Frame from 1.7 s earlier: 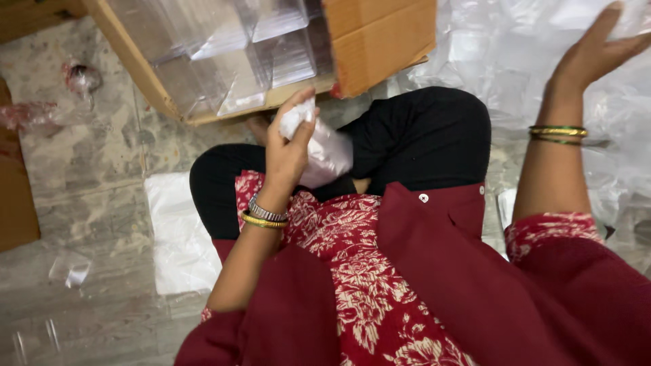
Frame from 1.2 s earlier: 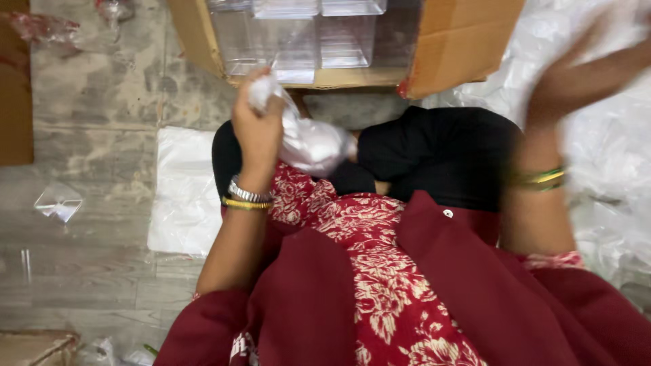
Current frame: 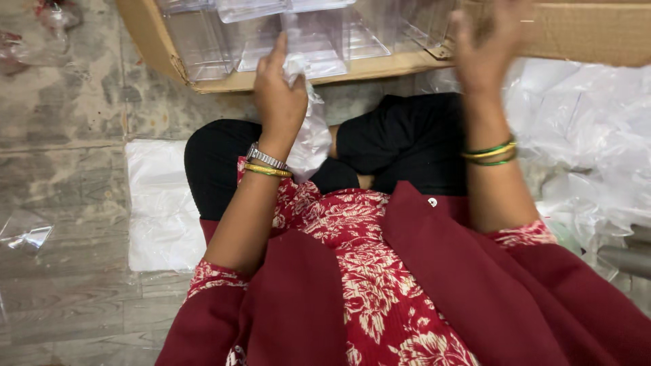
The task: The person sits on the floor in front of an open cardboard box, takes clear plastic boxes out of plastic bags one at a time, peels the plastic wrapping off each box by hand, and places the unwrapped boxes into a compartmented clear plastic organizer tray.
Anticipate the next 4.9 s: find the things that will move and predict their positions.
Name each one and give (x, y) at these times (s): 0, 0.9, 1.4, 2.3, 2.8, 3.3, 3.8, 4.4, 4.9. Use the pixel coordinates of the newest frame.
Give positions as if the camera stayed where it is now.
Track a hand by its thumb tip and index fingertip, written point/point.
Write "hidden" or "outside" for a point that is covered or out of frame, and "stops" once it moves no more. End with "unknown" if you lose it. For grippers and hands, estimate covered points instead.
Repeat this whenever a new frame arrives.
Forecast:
bunch of thin plastic bags: (308, 132) (337, 121) (342, 143) (354, 104) (328, 130) (279, 111) (287, 109) (284, 104) (314, 104)
cardboard box flap: (570, 30) (575, 30) (575, 30) (575, 30) (575, 30) (575, 30) (575, 30) (575, 30) (423, 26)
clear box in a plastic bag: hidden hidden hidden (382, 80) (400, 123) (588, 115) (605, 70) hidden hidden
left hand: (302, 74)/(284, 31) (330, 81)/(317, 68) (318, 83)/(314, 73) (331, 39)/(326, 39) (353, 82)/(352, 70) (272, 66)/(238, 44) (286, 55)/(256, 42) (276, 73)/(259, 49) (315, 76)/(302, 47)
right hand: (457, 23)/outside (358, 61)/(369, 56) (372, 60)/(363, 81) (391, 52)/(390, 34) (382, 110)/(363, 101) (587, 93)/(585, 93) (592, 80)/(618, 86) (428, 91)/(524, 33) (360, 112)/(374, 73)

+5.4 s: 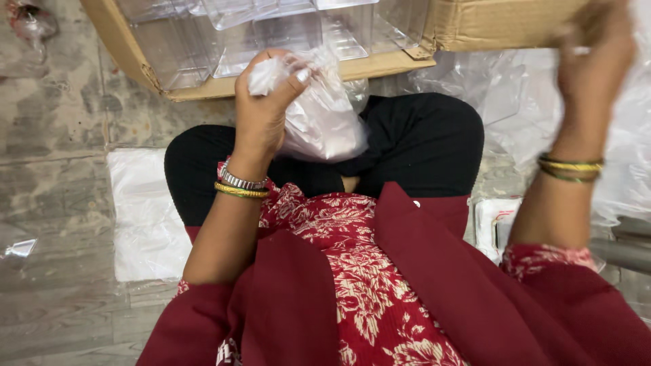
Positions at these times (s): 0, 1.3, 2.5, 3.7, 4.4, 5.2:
bunch of thin plastic bags: (315, 112) (313, 143) (332, 150) (296, 169) (282, 125) (314, 150)
clear plastic box: hidden hidden hidden hidden (284, 42) (313, 74)
clear plastic lid: hidden hidden hidden (326, 145) (291, 118) (246, 83)
left hand: (304, 76)/(293, 60) (290, 83)/(287, 79) (341, 105)/(344, 100) (297, 128)/(299, 118) (260, 84)/(247, 52) (311, 89)/(305, 57)
right hand: (559, 39)/(583, 17) (389, 28)/(382, 33) (380, 113)/(354, 103) (630, 123)/outside (309, 55)/(342, 1) (324, 88)/(329, 30)

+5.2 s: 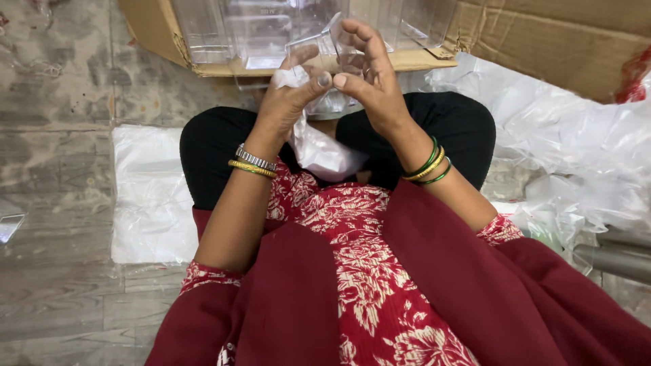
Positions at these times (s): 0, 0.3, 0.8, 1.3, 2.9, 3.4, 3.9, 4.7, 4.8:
bunch of thin plastic bags: (320, 142) (319, 140) (315, 123) (316, 127) (260, 136) (264, 200) (281, 174) (309, 172) (308, 173)
clear plastic box: (328, 66) (329, 65) (329, 63) (317, 76) hidden (210, 160) (238, 143) (298, 116) (299, 115)
clear plastic lid: (259, 69) (257, 54) (254, 47) (264, 44) (304, 86) (314, 102) (323, 117) (320, 114) (324, 112)
left hand: (326, 80)/(318, 50) (309, 64)/(309, 47) (315, 63)/(314, 35) (307, 56)/(317, 48) (221, 100)/(221, 88) (186, 164)/(216, 137) (221, 129)/(236, 119) (286, 101)/(288, 68) (290, 100)/(292, 67)
right hand: (339, 80)/(348, 24) (331, 82)/(369, 12) (328, 78)/(380, 5) (321, 100)/(344, 26) (322, 45)/(323, 52) (320, 112)/(330, 88) (315, 132)/(325, 82) (316, 129)/(315, 63) (321, 123)/(324, 60)

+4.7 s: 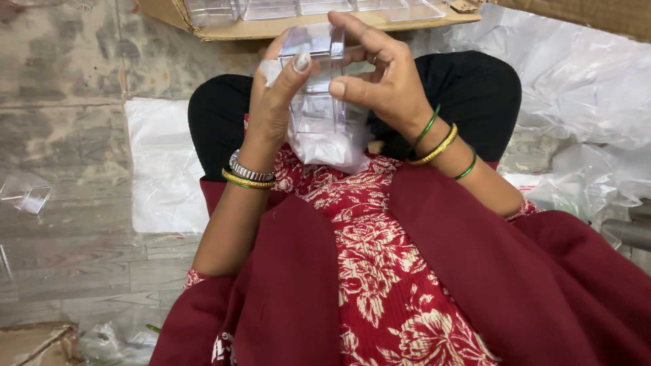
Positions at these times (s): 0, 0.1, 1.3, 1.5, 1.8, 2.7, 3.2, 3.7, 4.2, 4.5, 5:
bunch of thin plastic bags: (325, 142) (325, 143) (324, 129) (320, 125) (322, 125) (287, 69) (327, 82) (364, 71) (388, 82) (405, 91) (392, 61)
cardboard box flap: (580, 16) (580, 16) (580, 16) (580, 16) (580, 16) outside outside outside stops
left hand: (301, 62)/(302, 26) (305, 60)/(306, 24) (313, 82)/(300, 16) (306, 83)/(290, 17) (309, 82)/(293, 13) (253, 32)/outside (299, 28)/(306, 19) (370, 20)/outside (374, 30)/(357, 25) (380, 6)/(389, 17) outside
right hand: (333, 93)/(332, 17) (339, 85)/(342, 12) (346, 112)/(342, 15) (342, 109)/(336, 12) (344, 108)/(333, 7) (407, 16)/outside outside (386, 33)/(391, 22) (430, 29)/(439, 25) (467, 0)/(451, 16) outside

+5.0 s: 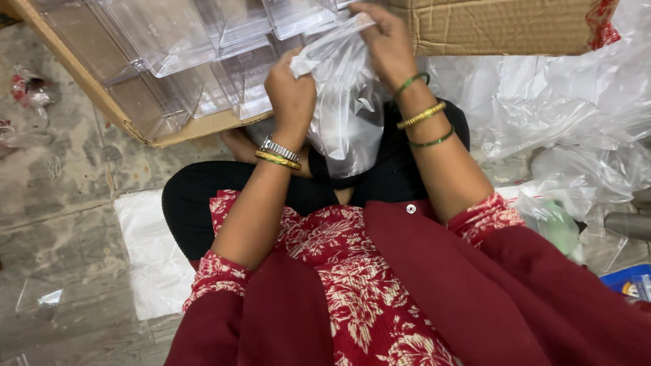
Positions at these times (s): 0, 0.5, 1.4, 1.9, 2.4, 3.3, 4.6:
bunch of thin plastic bags: (341, 107) (345, 143) (337, 135) (320, 132) (294, 131) (244, 152) (279, 139)
clear box in a plastic bag: (346, 71) (385, 126) (613, 74) hidden hidden hidden hidden
left hand: (306, 62)/(302, 50) (352, 92)/(351, 105) (306, 86)/(305, 56) (302, 90)/(295, 65) (280, 103)/(285, 83) (202, 130)/(212, 129) (251, 80)/(252, 71)
right hand: (359, 23)/(350, 6) (376, 82)/(354, 68) (630, 43)/outside (600, 50)/(597, 55) (302, 109)/(305, 93) (274, 105)/(274, 124) (323, 53)/(312, 34)

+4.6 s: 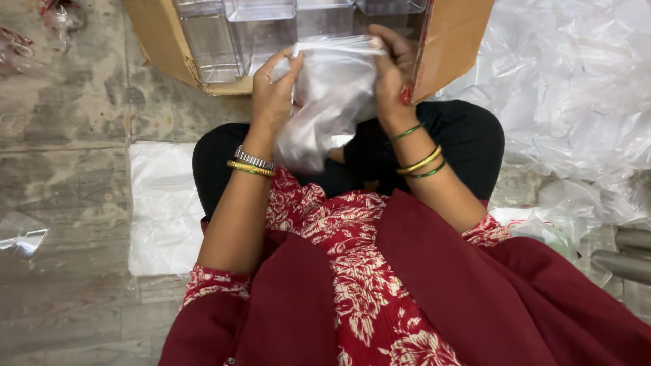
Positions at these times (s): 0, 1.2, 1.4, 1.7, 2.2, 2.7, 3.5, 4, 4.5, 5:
bunch of thin plastic bags: (310, 122) (416, 139) (412, 97) (401, 98) (342, 112) (340, 119) (358, 98) (367, 88) (361, 96) (370, 122)
cardboard box flap: (453, 43) (494, 43) (532, 33) (561, 25) (566, 42) stops
clear box in a plastic bag: (336, 76) (647, 55) hidden hidden hidden hidden hidden hidden hidden hidden
clear box in a plastic bag: hidden hidden hidden hidden hidden hidden hidden (386, 30) (374, 1) (395, 32)
left hand: (299, 57)/(301, 49) (462, 123)/(468, 60) (489, 144)/(520, 68) (441, 128)/(459, 76) (327, 61)/(330, 48) (342, 75)/(333, 50) (336, 60)/(337, 51) outside/(335, 3) (332, 27)/(335, 38) (356, 52)/(361, 50)
right hand: (373, 48)/(368, 28) outside (622, 82)/outside (572, 83)/(630, 43) (458, 31)/(471, 23) (353, 80)/(363, 74) (406, 55)/(394, 72) outside (413, 21)/(407, 2) (419, 47)/(403, 43)

